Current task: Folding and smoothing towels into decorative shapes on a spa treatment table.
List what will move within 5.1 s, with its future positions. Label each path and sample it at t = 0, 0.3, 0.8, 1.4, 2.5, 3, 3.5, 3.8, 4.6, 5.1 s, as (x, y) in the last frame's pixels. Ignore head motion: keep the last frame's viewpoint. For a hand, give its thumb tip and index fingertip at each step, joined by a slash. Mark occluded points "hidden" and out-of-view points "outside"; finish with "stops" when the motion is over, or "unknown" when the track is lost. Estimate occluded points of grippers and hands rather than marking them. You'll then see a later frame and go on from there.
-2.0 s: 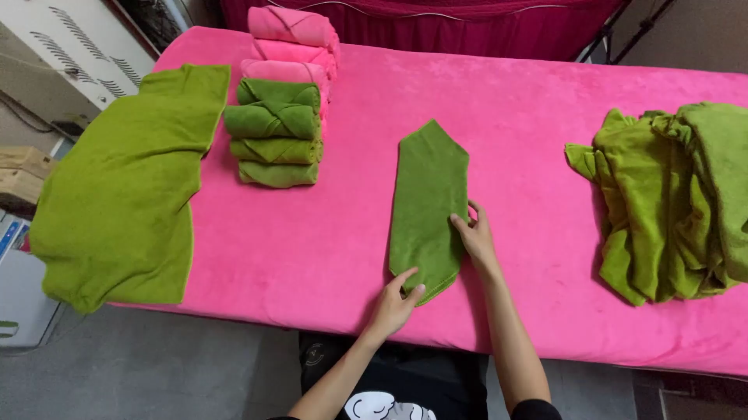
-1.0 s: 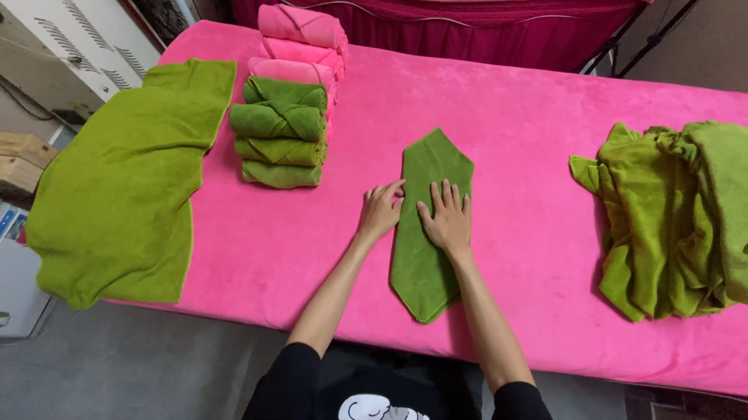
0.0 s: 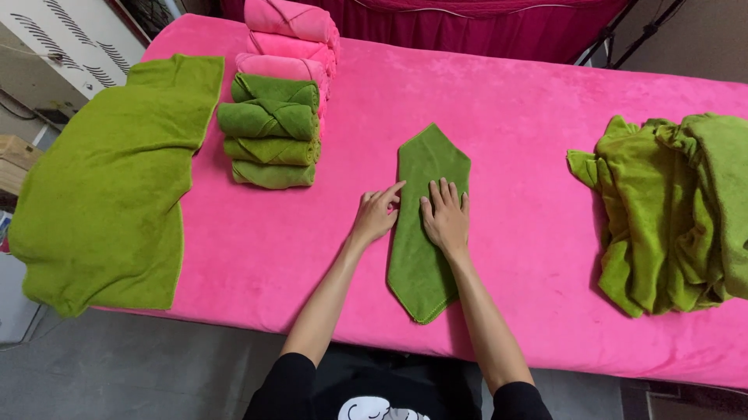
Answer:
left hand: (396, 213)/(404, 182) (393, 212)/(398, 178) (410, 183)/(389, 160) (442, 131)/(419, 113) (444, 177)/(438, 163) (439, 176)/(428, 154) (427, 175)/(422, 151) (423, 179)/(414, 142) (422, 178)/(408, 141) (418, 170)/(405, 137)
right hand: (422, 199)/(431, 182) (422, 198)/(431, 183) (464, 161)/(478, 153) (476, 152)/(495, 136) (466, 154)/(473, 154) (444, 173)/(457, 159) (441, 170)/(457, 153) (431, 179)/(431, 161) (442, 158)/(453, 139) (410, 136)/(431, 122)

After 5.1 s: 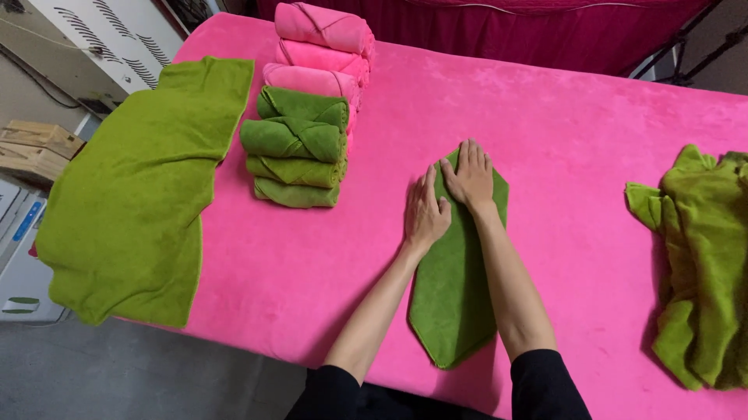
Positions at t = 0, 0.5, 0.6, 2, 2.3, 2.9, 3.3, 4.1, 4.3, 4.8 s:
left hand: (444, 201)/(432, 163) (443, 200)/(432, 164) (442, 201)/(432, 165) (452, 261)/(451, 233) (452, 270)/(453, 242) (393, 335)/(417, 312) (410, 349)/(436, 335) (428, 352)/(432, 336) (427, 350)/(433, 340) (431, 353)/(430, 346)
right hand: (439, 159)/(463, 143) (437, 139)/(460, 119) (437, 137)/(460, 120) (467, 259)/(481, 237) (465, 265)/(477, 241) (467, 354)/(457, 320) (460, 356)/(449, 332) (445, 351)/(450, 352) (445, 354)/(451, 353) (442, 359)/(444, 349)

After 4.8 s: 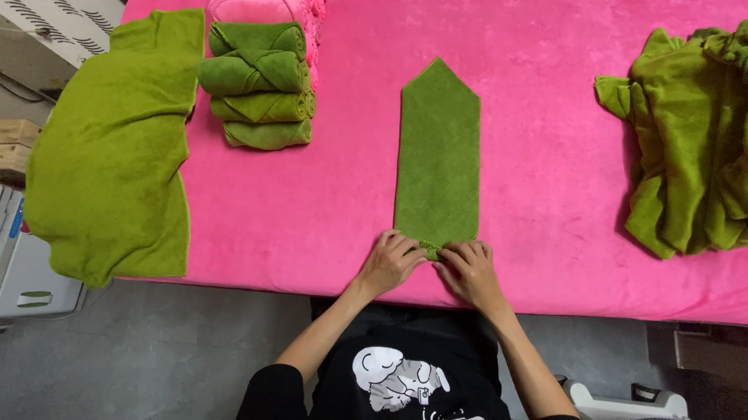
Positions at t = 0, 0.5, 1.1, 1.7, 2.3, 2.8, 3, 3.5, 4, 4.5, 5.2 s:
green folded towel: (438, 167) (438, 163) (438, 162) (438, 158) (437, 159) (438, 159) (439, 156) (439, 154) (438, 152) (440, 148) (438, 144)
left hand: (426, 258)/(425, 253) (422, 241)/(425, 231) (426, 250)/(427, 240) (425, 232)/(427, 227) (428, 239)/(430, 229) (424, 230)/(427, 232) (428, 222)/(425, 222) (423, 224)/(428, 217) (424, 217)/(429, 217) (422, 213)/(427, 209) (421, 205)/(422, 201)
right hand: (437, 262)/(438, 252) (439, 238)/(443, 242) (446, 249)/(435, 239) (450, 242)/(436, 234) (446, 243)/(437, 229) (456, 232)/(441, 226) (450, 227)/(440, 222) (448, 232)/(440, 218) (445, 213)/(439, 209) (455, 222)/(443, 209) (454, 202)/(445, 197)

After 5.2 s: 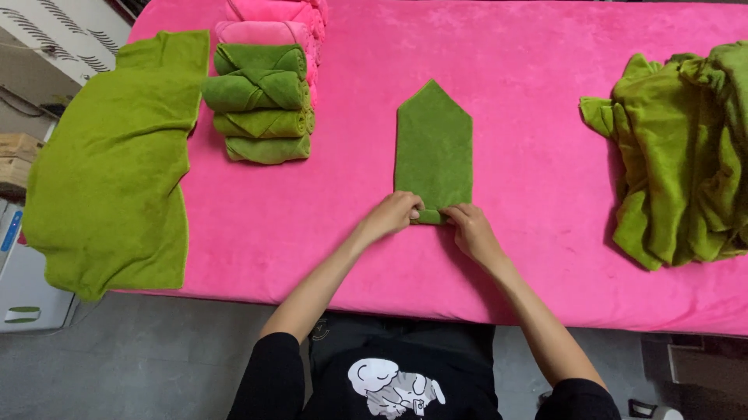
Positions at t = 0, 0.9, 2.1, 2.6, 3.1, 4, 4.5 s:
green folded towel: (434, 160) (435, 158) (432, 147) (434, 139) stops
left hand: (417, 219)/(418, 215) (419, 217)/(419, 207) (421, 188)/(422, 182) (419, 183)/(425, 175) (421, 182)/(425, 174) (417, 159)/(418, 158) (406, 164)/(404, 161)
right hand: (450, 216)/(440, 211) (454, 218)/(439, 207) (448, 194)/(436, 185) (453, 187)/(442, 177) (448, 178)/(441, 172) (448, 171)/(439, 162) (435, 179)/(437, 165)

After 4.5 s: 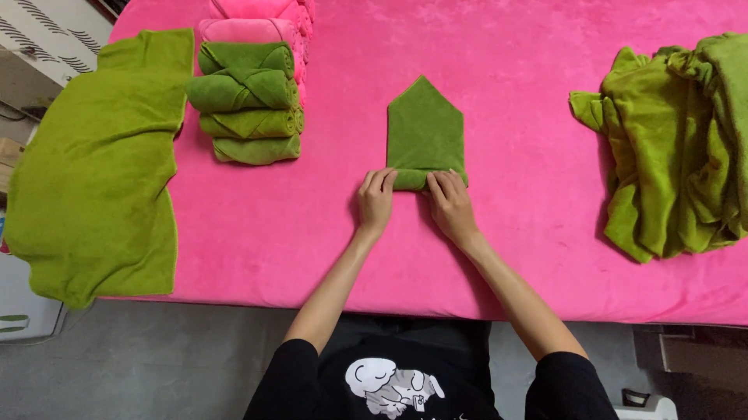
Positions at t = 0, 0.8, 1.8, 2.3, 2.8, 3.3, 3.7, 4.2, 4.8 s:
left hand: (396, 173)/(393, 170) (417, 192)/(418, 176) (411, 187)/(413, 173) (410, 156)/(412, 166) (411, 163)/(414, 155) (409, 171)/(410, 150) (410, 165)/(407, 149) (406, 157)/(404, 145) (404, 162)/(409, 145)
right hand: (426, 187)/(427, 173) (462, 188)/(479, 179) (440, 185)/(433, 173) (436, 163)/(434, 162) (434, 155)/(434, 158) (429, 160)/(427, 154) (418, 169)/(427, 149) (418, 161)/(427, 147) (420, 153)/(426, 150)

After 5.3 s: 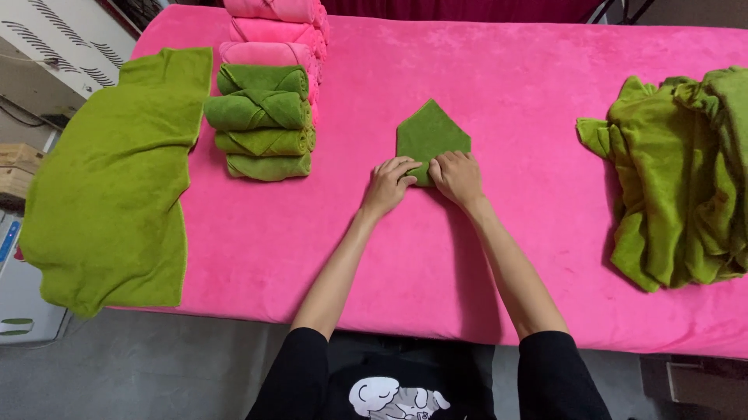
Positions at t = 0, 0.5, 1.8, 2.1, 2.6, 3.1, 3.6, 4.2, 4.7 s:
green folded towel: (432, 153) (434, 151) (428, 143) (429, 139) (428, 135) (431, 132) (433, 127) (435, 119) (434, 129)
left hand: (418, 178)/(422, 164) (413, 185)/(418, 162) (407, 164)/(404, 141) (405, 150)/(402, 141) (407, 137)/(398, 138) (392, 128)/(385, 122) (393, 127)/(390, 115) (403, 128)/(387, 109) (414, 136)/(396, 121)
right hand: (431, 162)/(440, 167) (433, 156)/(442, 167) (410, 149)/(425, 149) (411, 137)/(422, 142) (413, 140)/(420, 130) (417, 123)/(424, 129) (419, 108)/(430, 107) (422, 92)/(432, 102) (429, 114)/(438, 122)

